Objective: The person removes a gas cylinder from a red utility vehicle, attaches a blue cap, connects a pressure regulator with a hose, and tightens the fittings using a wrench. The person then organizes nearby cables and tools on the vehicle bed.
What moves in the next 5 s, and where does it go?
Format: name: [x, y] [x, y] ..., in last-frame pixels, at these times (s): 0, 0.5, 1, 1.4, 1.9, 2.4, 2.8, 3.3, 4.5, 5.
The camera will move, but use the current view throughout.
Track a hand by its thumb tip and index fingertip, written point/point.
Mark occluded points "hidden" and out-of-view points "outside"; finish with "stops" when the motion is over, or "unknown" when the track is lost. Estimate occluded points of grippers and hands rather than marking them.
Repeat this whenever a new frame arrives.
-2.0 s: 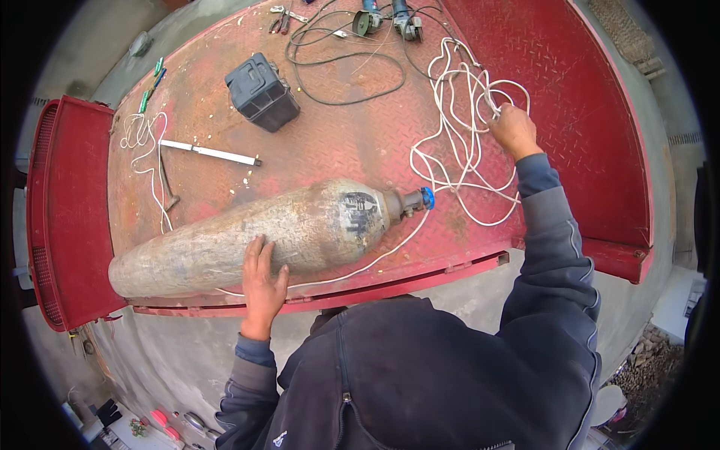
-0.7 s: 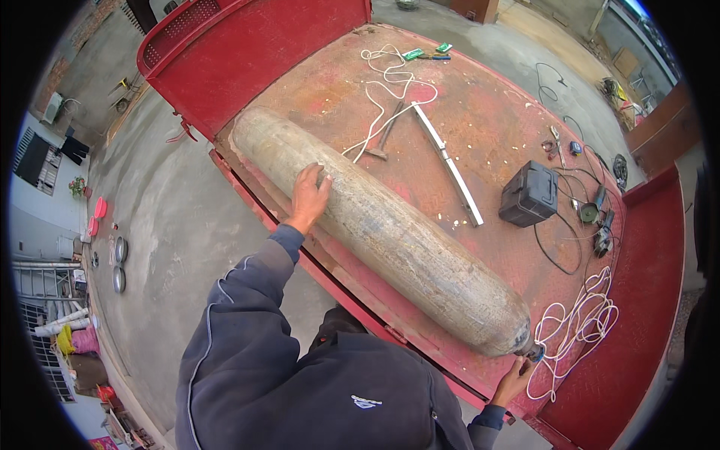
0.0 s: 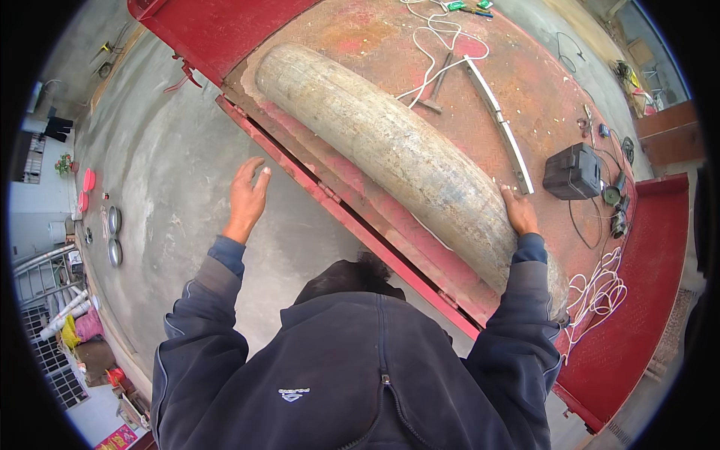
gray gas cylinder with blue valve: [411, 161] [386, 181] [377, 202] [354, 208] [341, 190] [385, 216] [412, 243] [414, 231] [409, 267] [397, 276]
left hand: [267, 171]/[262, 161] [240, 99]/[233, 94] [247, 81]/[239, 84] [243, 87]/[238, 90] [246, 87]/[238, 90] [242, 89]/[236, 94] [236, 82]/[230, 88] [253, 71]/[241, 81] [211, 255]/[214, 261] [247, 279]/[256, 284]
right hand: [503, 187]/[506, 196] [480, 239]/[502, 230] [462, 289]/[480, 283] [396, 160]/[410, 167] [481, 49]/[498, 47] [525, 343]/[534, 356] [533, 349]/[524, 342] [543, 342]/[538, 336] [592, 243]/[584, 237] [620, 227]/[606, 223]

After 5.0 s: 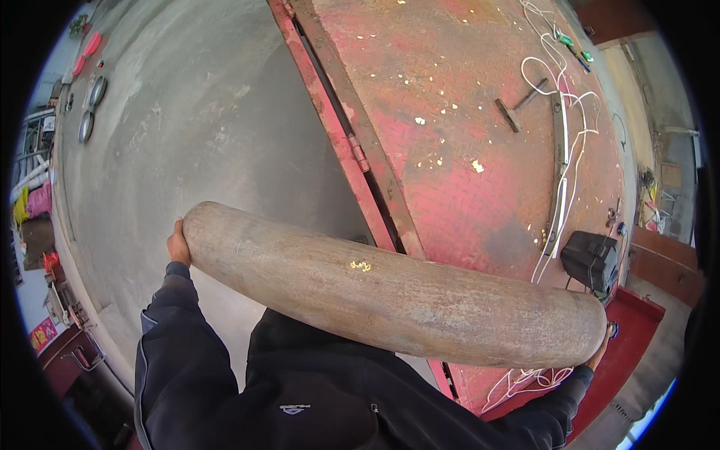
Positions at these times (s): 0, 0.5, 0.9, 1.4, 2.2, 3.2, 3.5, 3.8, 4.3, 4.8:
gray gas cylinder with blue valve: [394, 301] [358, 301] [321, 299] [299, 288] [292, 281] [324, 270] [298, 282] [200, 381] outside [128, 438]
left hand: [181, 220]/[190, 229] [172, 255]/[181, 265] [198, 267]/[206, 277] [222, 258]/[229, 262] [241, 247]/[249, 256] [187, 323]/[193, 324] [136, 291]/[141, 281] [81, 362]/[74, 334] unknown
right hand: [611, 328]/[598, 318] [611, 297]/[598, 288] [618, 287]/[606, 274] [614, 278]/[601, 265] [627, 313]/[613, 295] [592, 319]/[579, 301] [591, 357]/[583, 325] outside unknown

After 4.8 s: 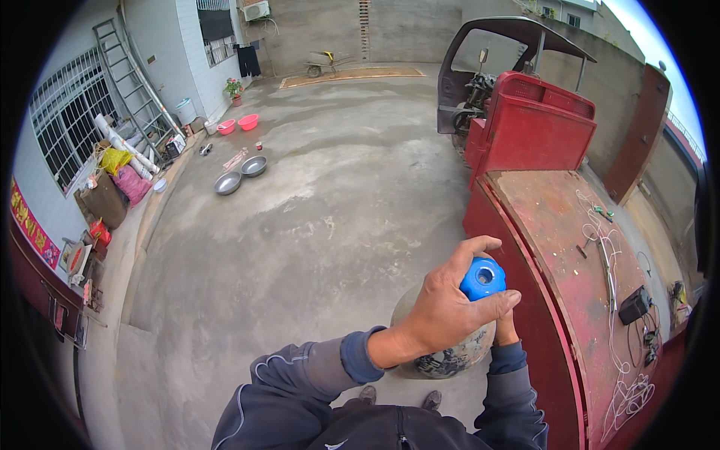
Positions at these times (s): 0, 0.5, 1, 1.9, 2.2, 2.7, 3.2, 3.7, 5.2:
gray gas cylinder with blue valve: [444, 351] [450, 357] [442, 380] [426, 355] [439, 327] [496, 425] outside outside hidden
left hand: [515, 298]/[494, 243] [531, 318]/[527, 276] [507, 396]/[544, 384] [454, 365]/[451, 402] [447, 300]/[433, 355] outside unknown
right hand: [494, 288]/[471, 282] [517, 320]/[498, 310] [484, 437]/[496, 416] [367, 413]/[379, 432] [367, 382]/[360, 406] outside outside outside unknown

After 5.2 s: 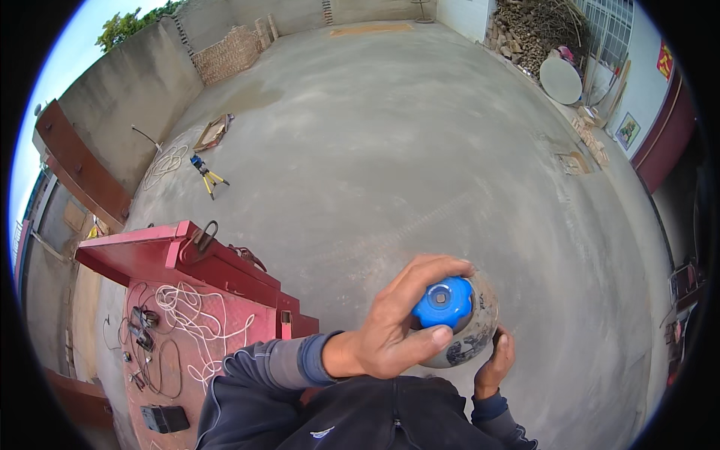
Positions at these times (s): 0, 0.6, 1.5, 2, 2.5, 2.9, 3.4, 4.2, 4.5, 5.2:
gray gas cylinder with blue valve: [464, 335] [404, 203] [336, 145] [293, 78] [265, 109] [260, 100] [240, 87] [215, 102] [200, 114] [186, 108]
left hand: [443, 329]/[459, 262] [372, 174]/[384, 149] [318, 81]/[330, 80] [283, 77]/[283, 74] [261, 73]/[253, 64] [250, 61]/[250, 58] [231, 67]/[227, 68] [200, 85]/[187, 90] [195, 85]/[178, 96] [183, 99]/[159, 115]
right hand: [507, 335]/[496, 322] [439, 191]/[424, 197] [392, 146]/[389, 147] [329, 89]/[320, 99] [318, 92]/[313, 99] [285, 71]/[283, 76] [250, 82]/[245, 92] [233, 106]/[231, 116] [201, 118]/[197, 132] [187, 125]/[184, 140]

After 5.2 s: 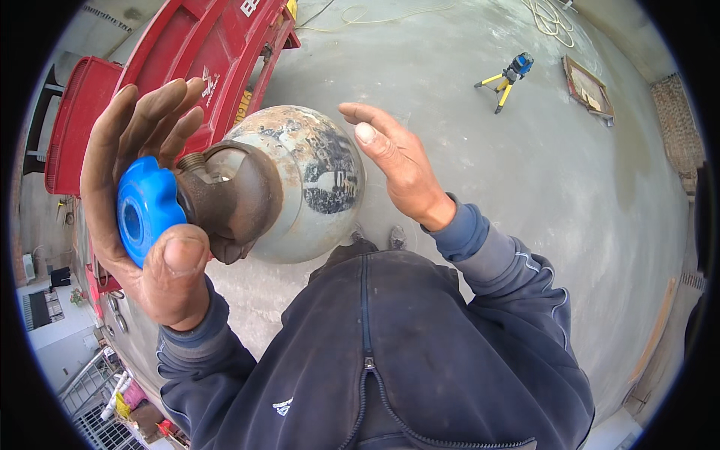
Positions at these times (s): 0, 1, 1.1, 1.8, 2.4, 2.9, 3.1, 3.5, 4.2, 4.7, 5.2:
gray gas cylinder with blue valve: [298, 186] [281, 171] [270, 170] [206, 163] [226, 163] [225, 161] [217, 163] [234, 163] [275, 130] [200, 147] [234, 138]
left hand: [189, 251]/[130, 82] [82, 133]/[92, 99] [82, 134]/[91, 102] [82, 148]/[75, 135] [130, 138]/[110, 143] [131, 134]/[110, 138] [103, 142]/[99, 131] [121, 98]/[111, 130] [172, 45]/[150, 53] [118, 101]/[106, 97] [150, 70]/[137, 56]
right hand: [358, 129]/[341, 113] [198, 92]/[193, 91] [188, 94]/[183, 98] [247, 71]/[239, 83] [384, 106]/[380, 116] [389, 107]/[383, 115] [330, 82]/[318, 86] [181, 88]/[180, 99] [207, 52]/[201, 70] [205, 102]/[208, 78] [231, 78]/[239, 58]

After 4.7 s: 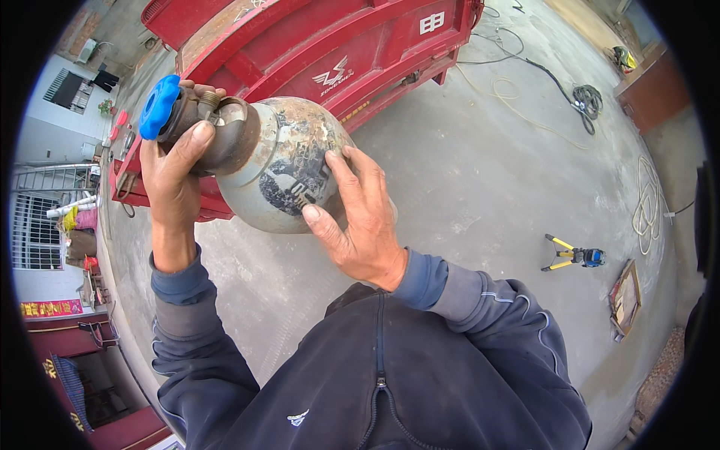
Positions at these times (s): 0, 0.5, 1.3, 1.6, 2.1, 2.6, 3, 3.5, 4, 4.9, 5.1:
gray gas cylinder with blue valve: [287, 166] [323, 181] [285, 180] [296, 176] [309, 173] [328, 166] stops
thin yellowish gas hose: [512, 103] [512, 103] [512, 103] [512, 103] [512, 103] [512, 103] [512, 103] [512, 103] [512, 103] [502, 112] [515, 119]
left hand: [209, 120]/[202, 77] [270, 123]/[268, 59] [201, 114]/[203, 81] [217, 103]/[215, 70] [226, 101]/[212, 65] [426, 180]/[395, 108] [589, 155]/[590, 137] [544, 101]/[538, 97] [531, 156]/[521, 161] [552, 203]/[549, 210] [535, 195]/[531, 200]
right hand: [317, 193]/[340, 146] [362, 183]/[387, 141] [318, 163]/[334, 120] [327, 155]/[337, 116] [425, 211]/[417, 197] [519, 178]/[506, 182] [555, 128]/[537, 124] [599, 119]/[592, 124] [568, 114]/[567, 116] [514, 136]/[514, 137] [522, 138]/[520, 140]

